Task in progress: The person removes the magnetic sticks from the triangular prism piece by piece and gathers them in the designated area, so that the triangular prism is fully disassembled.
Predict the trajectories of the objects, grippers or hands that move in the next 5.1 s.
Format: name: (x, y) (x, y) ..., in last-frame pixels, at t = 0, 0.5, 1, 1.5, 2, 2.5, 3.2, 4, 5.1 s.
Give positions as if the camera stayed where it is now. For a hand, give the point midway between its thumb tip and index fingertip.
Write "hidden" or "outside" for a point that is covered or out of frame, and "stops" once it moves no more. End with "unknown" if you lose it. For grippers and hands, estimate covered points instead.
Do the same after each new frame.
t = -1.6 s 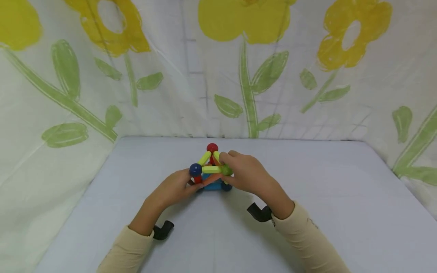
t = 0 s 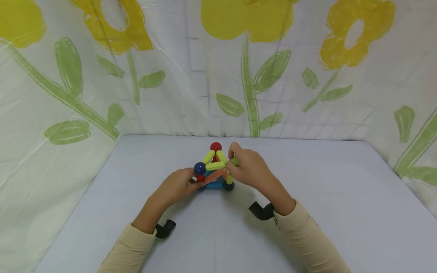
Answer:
green magnetic ball: (235, 162) (244, 148) (245, 147) (242, 150) stops
short yellow-green magnetic stick: (230, 179) (230, 179) (230, 179) (230, 179) (230, 179) (229, 179) (230, 180) hidden (260, 164)
right hand: (228, 161) (238, 148) (239, 149) (237, 151) (242, 147) (224, 172) (223, 178) (233, 183) (260, 164)

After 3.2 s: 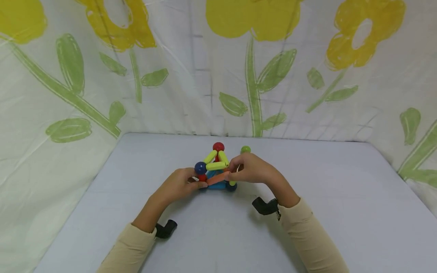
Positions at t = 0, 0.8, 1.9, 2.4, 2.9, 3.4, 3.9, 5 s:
short yellow-green magnetic stick: (233, 180) hidden (263, 165) (264, 162) stops
short yellow-green magnetic stick: (216, 166) (216, 166) (216, 166) (216, 166) (216, 166) (216, 166) (214, 177) (263, 166)
right hand: (225, 179) (236, 183) (263, 165) (265, 161) (263, 158) (223, 158) (210, 176) (260, 165)

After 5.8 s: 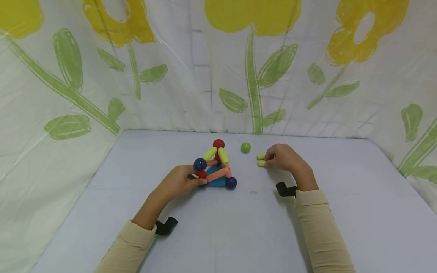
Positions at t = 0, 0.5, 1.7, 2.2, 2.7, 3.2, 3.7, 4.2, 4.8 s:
short yellow-green magnetic stick: (223, 155) (223, 155) (223, 155) (243, 155) (268, 167) (266, 169) (266, 166) (268, 166) (270, 166)
long orange magnetic stick: (218, 174) (218, 174) (218, 174) (218, 174) (218, 174) (218, 174) (218, 174) (218, 174) (226, 196)
right hand: (263, 163) (260, 158) (222, 152) (240, 156) (266, 167) (267, 169) (267, 165) (231, 162) (226, 192)

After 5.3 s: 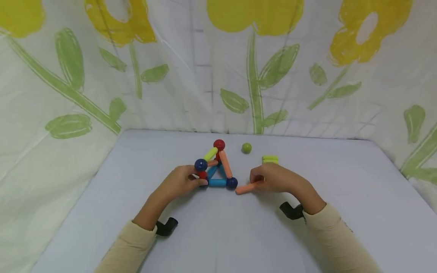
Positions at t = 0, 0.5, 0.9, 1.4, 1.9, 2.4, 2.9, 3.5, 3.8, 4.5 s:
long orange magnetic stick: (249, 187) (274, 185) (296, 169) (297, 161) stops
long orange magnetic stick: (226, 164) (226, 164) (226, 164) (226, 164) (226, 164) (226, 164) (226, 163) (230, 160) (232, 162) (239, 171)
right hand: (250, 190) (276, 187) (294, 172) (294, 163) (285, 159) (233, 163) (220, 161) (223, 160) (225, 161) (239, 175)

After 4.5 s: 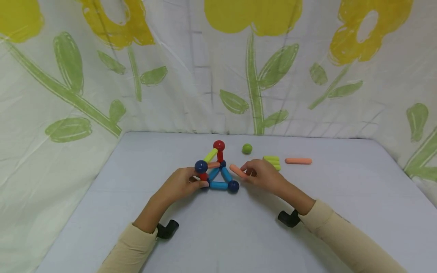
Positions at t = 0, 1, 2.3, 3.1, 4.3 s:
long orange magnetic stick: (239, 172) (252, 180) (296, 165) (301, 164) (301, 164)
red magnetic ball: (219, 146) (219, 146) (219, 146) (219, 146) (230, 133)
right hand: (239, 176) (255, 183) (300, 166) (251, 158) (223, 134)

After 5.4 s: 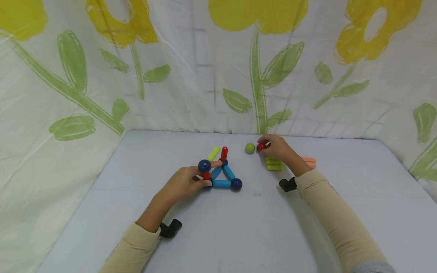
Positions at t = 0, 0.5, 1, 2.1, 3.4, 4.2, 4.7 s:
short yellow-green magnetic stick: (214, 153) (214, 153) (214, 153) (241, 166) (274, 172) stops
right hand: (257, 147) (256, 146) (219, 150) (234, 169) (273, 174) (226, 165) (197, 169)

